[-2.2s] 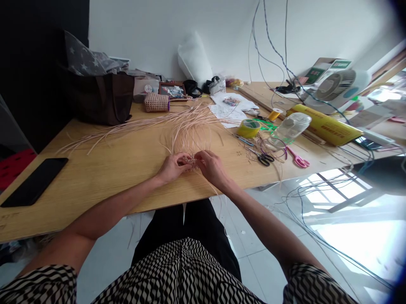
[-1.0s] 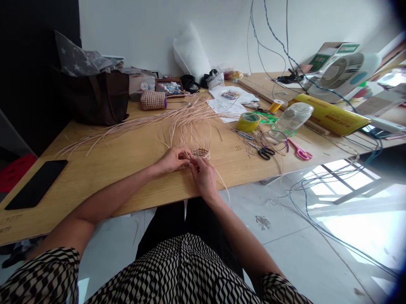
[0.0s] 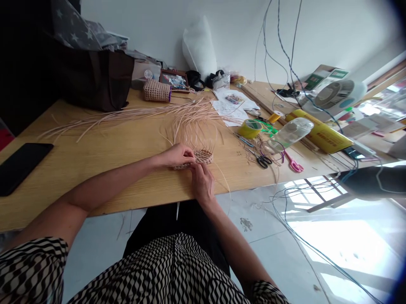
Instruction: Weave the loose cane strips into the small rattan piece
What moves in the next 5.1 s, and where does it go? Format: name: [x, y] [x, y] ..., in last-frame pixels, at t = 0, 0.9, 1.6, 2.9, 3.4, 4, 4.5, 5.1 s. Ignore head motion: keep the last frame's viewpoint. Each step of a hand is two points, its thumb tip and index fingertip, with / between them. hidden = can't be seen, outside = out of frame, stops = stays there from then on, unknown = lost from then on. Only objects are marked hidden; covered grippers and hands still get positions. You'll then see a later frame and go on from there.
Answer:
right hand: [193, 168]/[189, 168] [192, 169]/[188, 166] [193, 167]/[191, 165] [193, 165]/[192, 163] [197, 169]/[190, 166] [198, 167]/[196, 171] [204, 157]/[200, 156] [213, 149]/[208, 148]

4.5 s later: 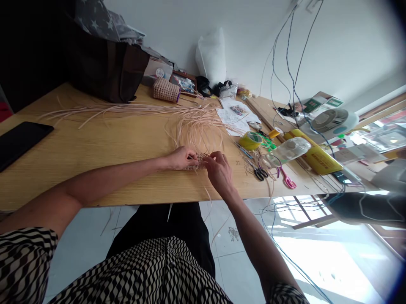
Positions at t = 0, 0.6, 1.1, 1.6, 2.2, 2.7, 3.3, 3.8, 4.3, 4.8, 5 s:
left hand: [199, 165]/[197, 166] [198, 164]/[197, 167] [199, 166]/[197, 167] [192, 163]/[190, 165] [197, 164]/[197, 166] [196, 166]/[198, 168] [191, 167]/[194, 172] [193, 164]/[193, 168] [195, 169]/[194, 172] [203, 162]/[198, 166] [204, 167]/[197, 169]
right hand: [206, 162]/[202, 160] [216, 156]/[212, 154] [200, 162]/[199, 166] [201, 164]/[202, 169] [202, 162]/[200, 166] [201, 159]/[199, 164] [202, 160]/[200, 167] [207, 161]/[206, 168] [209, 159]/[207, 168] [205, 156]/[203, 159] [202, 157]/[203, 164]

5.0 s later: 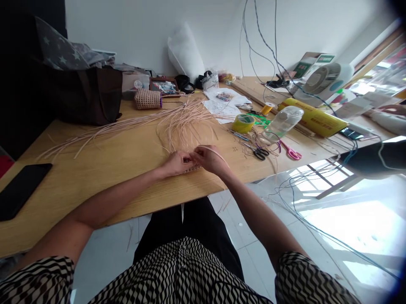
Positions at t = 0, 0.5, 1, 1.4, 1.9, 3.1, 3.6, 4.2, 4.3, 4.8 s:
left hand: [198, 162]/[193, 167] [195, 163]/[189, 169] [198, 168]/[195, 171] [194, 172]/[192, 175] [192, 167]/[186, 170] [196, 169]/[188, 172] [193, 165]/[180, 169] [192, 164]/[182, 171] [191, 161]/[188, 168] [191, 168]/[188, 174]
right hand: [193, 153]/[196, 160] [199, 156]/[200, 161] [204, 168]/[197, 168] [207, 170]/[202, 173] [191, 162]/[194, 166] [192, 154]/[193, 163] [194, 152]/[192, 159] [196, 149]/[193, 149] [204, 158]/[203, 157] [202, 169]/[201, 172]

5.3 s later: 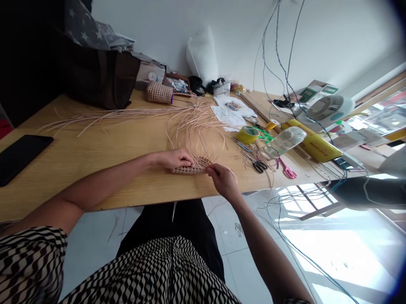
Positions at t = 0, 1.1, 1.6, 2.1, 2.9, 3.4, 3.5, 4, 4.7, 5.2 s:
small woven rattan piece with protruding cane strands: [192, 167] [192, 168] [187, 168] [191, 169] [197, 164] [198, 167] [197, 169] [198, 170] [199, 170] [201, 170]
left hand: [191, 165]/[192, 170] [188, 166]/[188, 169] [182, 165]/[182, 168] [188, 165]/[189, 166] [201, 160]/[199, 160] [201, 164]/[199, 167] [202, 165]/[199, 167] [204, 167]/[200, 169] [204, 174]/[203, 171] [201, 175]/[202, 174]
right hand: [208, 170]/[205, 172] [200, 140]/[197, 135] [209, 168]/[205, 166] [212, 174]/[208, 176] [206, 166]/[205, 167] [208, 163]/[207, 168] [206, 165]/[207, 168] [208, 161]/[206, 161] [213, 161]/[205, 158] [200, 156]/[204, 162]

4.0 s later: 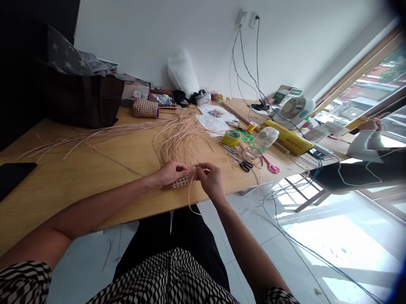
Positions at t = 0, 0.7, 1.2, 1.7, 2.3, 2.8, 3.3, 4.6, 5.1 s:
left hand: [193, 174]/[190, 175] [194, 179]/[193, 177] [191, 182]/[193, 181] [194, 179]/[193, 177] [192, 179]/[192, 175] [191, 179]/[192, 175] [189, 177]/[194, 176] [194, 180]/[193, 180] [194, 180]/[194, 180]
right hand: [196, 167]/[194, 167] [200, 166]/[194, 165] [188, 164]/[193, 169] [192, 170]/[191, 175] [202, 172]/[208, 181] [196, 188]/[192, 203] [192, 185]/[190, 192] [196, 179]/[199, 180] [195, 175]/[200, 177]

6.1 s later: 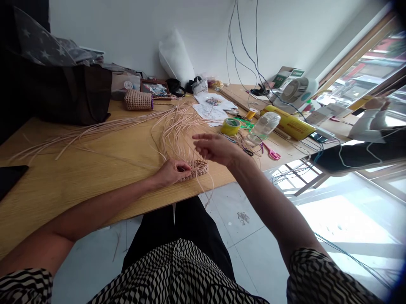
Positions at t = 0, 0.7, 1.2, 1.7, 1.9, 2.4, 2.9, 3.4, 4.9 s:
small woven rattan piece with protruding cane strands: [192, 171] [187, 171] [186, 172] [186, 173] [187, 173] [187, 171] [189, 172] [189, 173] [185, 174]
left hand: [192, 174]/[192, 173] [189, 169]/[190, 168] [188, 168]/[190, 171] [188, 169]/[186, 173] [188, 167]/[186, 172] [189, 168]/[187, 173] [189, 170]/[187, 174] [191, 173]/[186, 177] [190, 175]/[185, 181]
right hand: [193, 142]/[192, 142] [211, 145]/[208, 141] [187, 175]/[187, 176] [171, 194]/[174, 196] [169, 195]/[172, 198] [203, 174]/[204, 177] [210, 160]/[206, 162] [182, 155]/[184, 159] [183, 165]/[185, 167]

